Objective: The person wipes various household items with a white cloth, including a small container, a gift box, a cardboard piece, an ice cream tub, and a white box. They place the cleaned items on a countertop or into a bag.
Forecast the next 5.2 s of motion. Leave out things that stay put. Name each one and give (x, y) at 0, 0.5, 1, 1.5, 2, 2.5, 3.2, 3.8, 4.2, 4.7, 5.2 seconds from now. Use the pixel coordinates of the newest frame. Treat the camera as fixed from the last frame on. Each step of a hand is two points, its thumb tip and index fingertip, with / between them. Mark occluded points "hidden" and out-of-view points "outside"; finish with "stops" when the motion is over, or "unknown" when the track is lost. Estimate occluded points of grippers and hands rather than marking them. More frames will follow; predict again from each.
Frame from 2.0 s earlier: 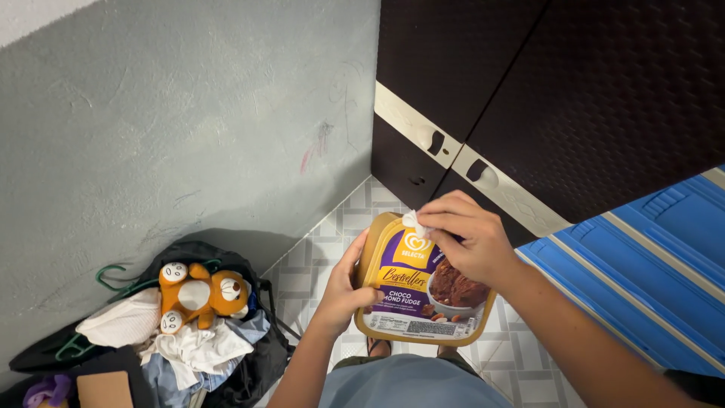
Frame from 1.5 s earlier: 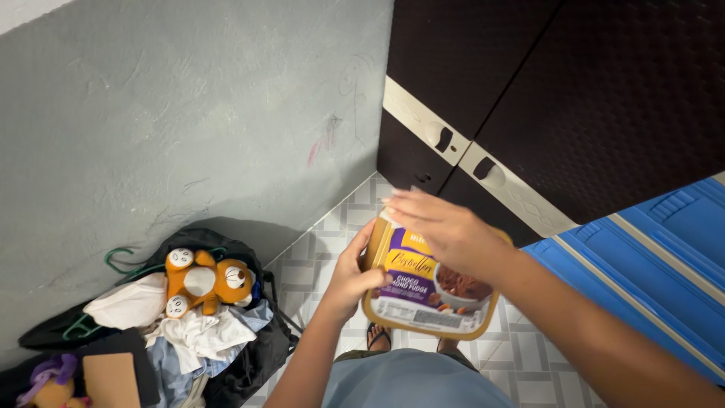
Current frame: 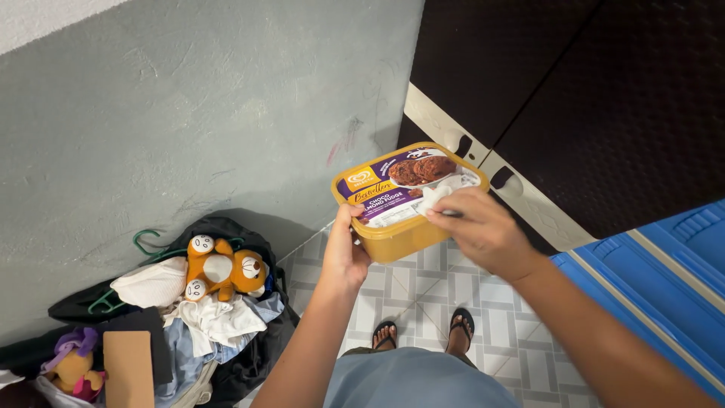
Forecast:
yellow ice cream tub with purple label lid: (409, 199) (398, 194) (391, 189) (409, 228) (442, 243) (419, 221) (434, 260) (404, 264) (410, 269) (422, 279) (430, 282)
white wipe cloth: (439, 194) (449, 186) (467, 175) (458, 168) hidden hidden hidden (482, 226) (444, 216) (399, 230) (399, 238)
left hand: (356, 210)/(364, 205) (343, 213)/(356, 203) (345, 226)/(354, 214) (356, 251)/(356, 219) (380, 255)/(381, 218) (363, 239)/(363, 207) (356, 224)/(371, 218) (372, 278)/(362, 243) (381, 285)/(370, 249) (402, 299)/(382, 248) (409, 300)/(387, 250)
right hand: (438, 225)/(422, 215) (463, 214)/(443, 205) (471, 193)/(474, 171) (462, 178)/(460, 161) (396, 231)/(404, 180) (390, 267)/(388, 215) (442, 242)/(441, 240) (495, 179)/(495, 207) (443, 229)/(444, 209) (427, 242)/(404, 232) (426, 266)/(397, 261)

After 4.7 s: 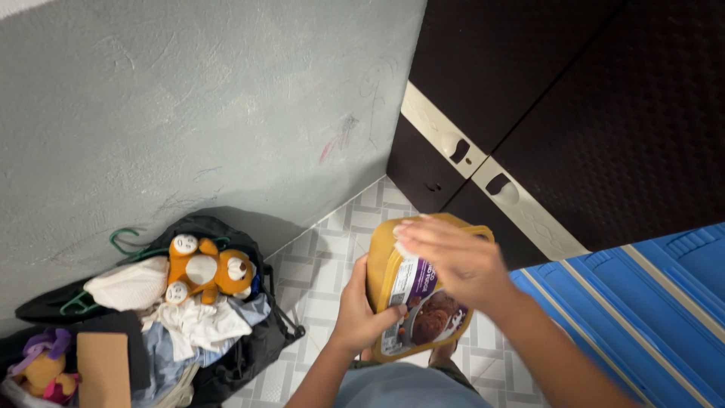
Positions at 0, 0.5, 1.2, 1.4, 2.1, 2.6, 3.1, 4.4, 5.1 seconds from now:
yellow ice cream tub with purple label lid: (424, 289) (432, 293) (426, 266) (412, 269) (426, 277) (410, 244) (421, 261) (398, 258) (412, 245)
white wipe cloth: (404, 240) (403, 247) (457, 209) (405, 251) (496, 228) (387, 247) (371, 200) (428, 188) (375, 211)
left hand: (401, 310)/(382, 254) (409, 311)/(387, 257) (400, 301)/(381, 242) (396, 298)/(380, 238) (393, 306)/(380, 244) (362, 242)/(365, 225) (364, 243)/(376, 232) (348, 237)/(356, 229) (353, 222)/(374, 221)
right hand: (433, 254)/(411, 243) (430, 277)/(401, 272) (462, 213)/(437, 203) (441, 232)/(422, 228) (509, 222)/(499, 226) (391, 309)/(377, 280) (391, 236)/(373, 204) (435, 226)/(443, 212) (393, 263)/(383, 226)

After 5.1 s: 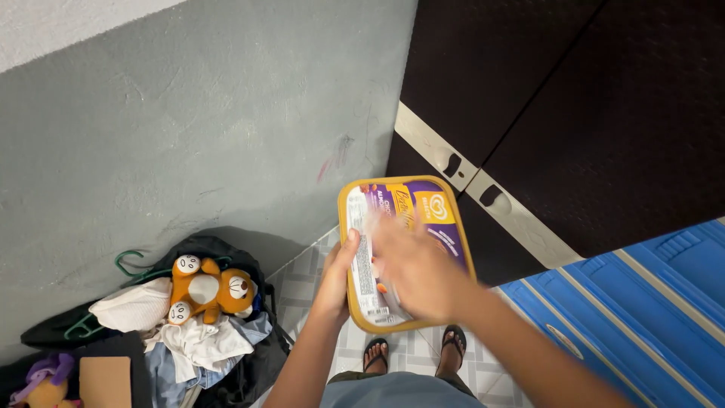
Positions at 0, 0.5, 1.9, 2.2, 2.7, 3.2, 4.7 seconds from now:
yellow ice cream tub with purple label lid: (406, 253) (389, 230) (372, 237) (383, 222) (388, 190) (413, 201) (675, 33)
white wipe cloth: (368, 221) (365, 270) hidden hidden hidden hidden outside
left hand: (349, 233)/(370, 233) (338, 221)/(357, 217) (312, 235)/(331, 235) (322, 233)/(340, 227) (347, 220)/(339, 204) (358, 201)/(359, 194) outside
right hand: (387, 269)/(376, 235) (382, 324)/(368, 279) (442, 219)/(400, 229) (478, 219)/(410, 210) (425, 221)/(415, 216) (506, 193)/(447, 179) outside

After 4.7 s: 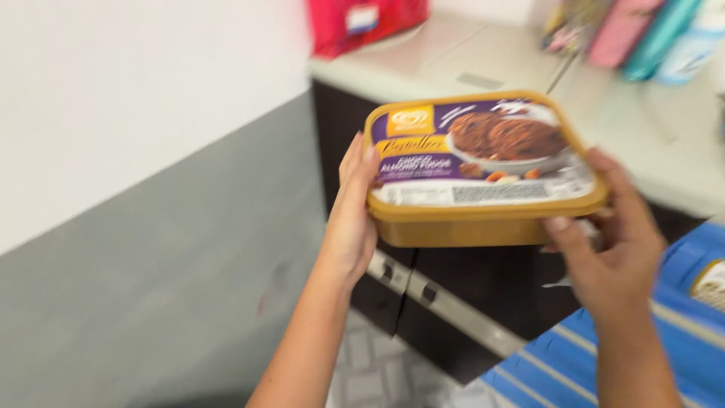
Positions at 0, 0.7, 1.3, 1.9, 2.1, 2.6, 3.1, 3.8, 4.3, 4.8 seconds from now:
yellow ice cream tub with purple label lid: (481, 168) (548, 118) (558, 115) (560, 111) (563, 113) (562, 111) (554, 124) (549, 133) (458, 77) (442, 63)
white wipe cloth: (589, 236) (643, 170) (653, 115) (679, 125) (689, 129) hidden hidden hidden (610, 128) (589, 98)
left hand: (367, 152)/(374, 135) (497, 134)/(479, 83) (507, 143)/(476, 85) (502, 157)/(472, 95) (503, 151)/(477, 94) (527, 98)/(514, 66) (551, 160)/(580, 109) (566, 165)/(608, 129) (459, 106)/(480, 83) (445, 76)/(467, 62)
right hand: (554, 211)/(598, 151) (609, 180)/(605, 140) (648, 92)/(639, 94) (655, 68)/(640, 70) (640, 136)/(622, 120) (653, 92)/(647, 94) (611, 113)/(606, 114) (601, 103)/(599, 128) (581, 79)/(574, 101) (591, 106)/(601, 79)

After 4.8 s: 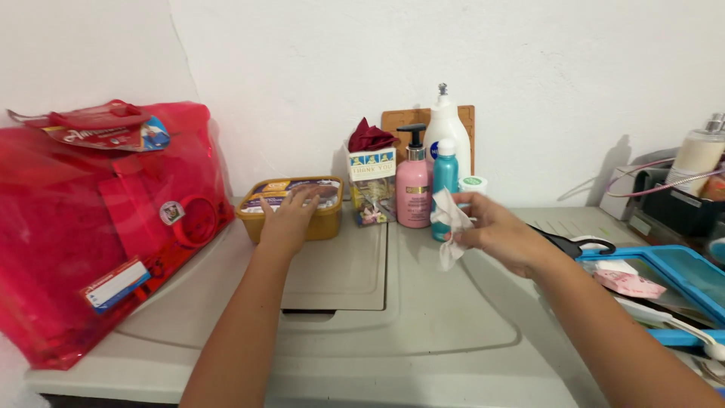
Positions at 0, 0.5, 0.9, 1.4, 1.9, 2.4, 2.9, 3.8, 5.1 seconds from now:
white wipe cloth: (450, 227) (410, 263) (432, 275) (462, 281) (596, 256) (707, 236) (677, 249) (601, 178) (702, 174)
white cardboard box: (622, 194) (622, 194) (622, 194) (622, 194) (622, 194) (622, 194) (568, 190) (540, 187) (635, 346)
left hand: (300, 219)/(319, 198) (361, 232)/(368, 196) (307, 225)/(308, 201) (435, 262)/(440, 244) (570, 244)/(565, 232) (587, 178)/(578, 185) (559, 212)/(549, 192) (537, 185)/(516, 170) outside/(503, 318)
right hand: (456, 238)/(450, 203) (427, 290)/(420, 285) (453, 287)/(443, 282) (466, 244)/(451, 254) (638, 248)/(610, 241) (711, 227)/(689, 224) (684, 244)/(668, 239) (617, 166)/(591, 158) (689, 170)/(687, 160)

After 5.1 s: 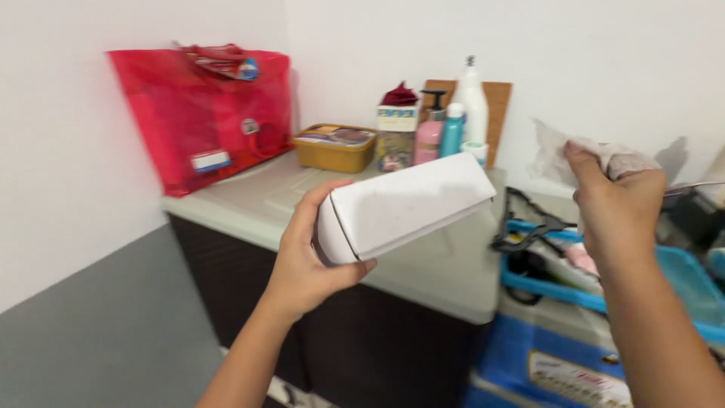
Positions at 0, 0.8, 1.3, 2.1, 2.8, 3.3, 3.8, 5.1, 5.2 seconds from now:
white wipe cloth: (583, 156) (184, 405) (221, 406) (354, 357) outside (295, 343) (274, 387) (226, 348) (201, 405)
white cardboard box: (406, 210) (248, 375) outside (287, 394) outside outside outside outside outside
left hand: (371, 265)/(348, 185) outside/(209, 369) outside/(177, 406) outside outside outside outside outside/(210, 387) outside/(191, 386)
right hand: (569, 151)/(579, 145) outside/(204, 364) outside/(250, 384) (331, 362)/(336, 351) outside/(215, 391) (276, 378)/(316, 332) outside/(276, 359) (209, 385)/(230, 329) outside/(231, 366)

